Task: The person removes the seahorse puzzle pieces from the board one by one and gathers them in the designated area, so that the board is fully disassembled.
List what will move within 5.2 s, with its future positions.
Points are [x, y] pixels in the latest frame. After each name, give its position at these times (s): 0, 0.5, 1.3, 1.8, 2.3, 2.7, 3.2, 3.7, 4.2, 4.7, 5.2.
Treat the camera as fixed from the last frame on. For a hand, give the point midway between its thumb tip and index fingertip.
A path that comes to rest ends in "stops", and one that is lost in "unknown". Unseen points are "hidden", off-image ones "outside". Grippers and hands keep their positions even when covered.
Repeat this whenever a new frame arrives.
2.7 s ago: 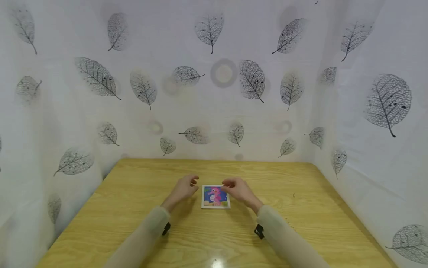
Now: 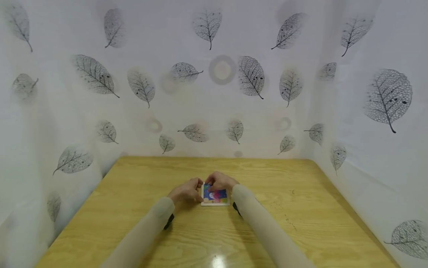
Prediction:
blue-green corner puzzle piece: [207, 187] [207, 187] [207, 185] [209, 183] [215, 183] [221, 183] [230, 182] [234, 182] stops
right hand: [206, 188] [207, 188] [206, 184] [208, 182] [214, 181] [221, 181] [231, 180] [235, 179] stops

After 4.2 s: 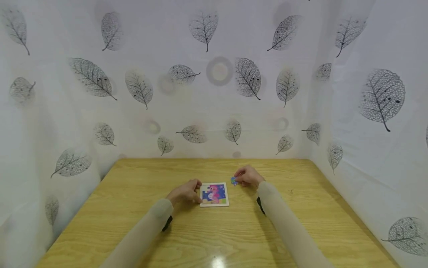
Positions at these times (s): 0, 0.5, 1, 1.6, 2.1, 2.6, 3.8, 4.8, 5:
right hand: [235, 179] [235, 180] [234, 182] [234, 181] [231, 180] [219, 184] [210, 191] stops

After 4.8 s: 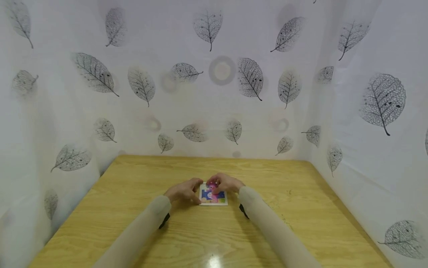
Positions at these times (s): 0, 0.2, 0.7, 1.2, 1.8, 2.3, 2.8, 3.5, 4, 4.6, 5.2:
pink seahorse head puzzle piece: [213, 185] [212, 183] [213, 184] [214, 183] [215, 181] [218, 182] [224, 180] [237, 179] [244, 180] stops
right hand: [209, 189] [209, 189] [209, 189] [209, 185] [211, 182] [216, 183] [223, 179] [236, 179] [243, 180] stops

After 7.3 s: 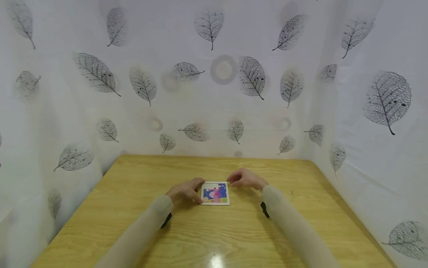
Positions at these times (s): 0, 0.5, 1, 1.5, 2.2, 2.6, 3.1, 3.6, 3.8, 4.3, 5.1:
blue-purple corner puzzle piece: [222, 187] [222, 187] [222, 187] [223, 187] [222, 187] [222, 186] [224, 181] [226, 179] [227, 179] [230, 177] [237, 175]
right hand: [230, 183] [223, 186] [221, 189] [220, 191] [220, 191] [220, 191] [221, 183] [224, 181] [224, 179] [228, 176] [235, 175]

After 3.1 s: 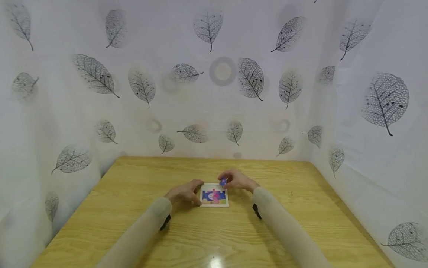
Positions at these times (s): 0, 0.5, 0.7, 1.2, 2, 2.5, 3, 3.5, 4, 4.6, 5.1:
blue-purple corner puzzle piece: [223, 182] [225, 181] [226, 181] [229, 178] [236, 177] [245, 176] [251, 177] [257, 180] stops
right hand: [220, 184] [223, 182] [223, 181] [227, 178] [234, 176] [244, 174] [250, 176] [256, 181] stops

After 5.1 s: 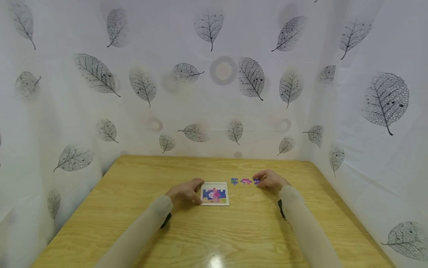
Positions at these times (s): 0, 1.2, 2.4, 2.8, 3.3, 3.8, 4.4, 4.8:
right hand: [255, 183] [244, 182] [211, 193] [208, 193] [207, 194] [207, 194] [206, 193] [206, 190]

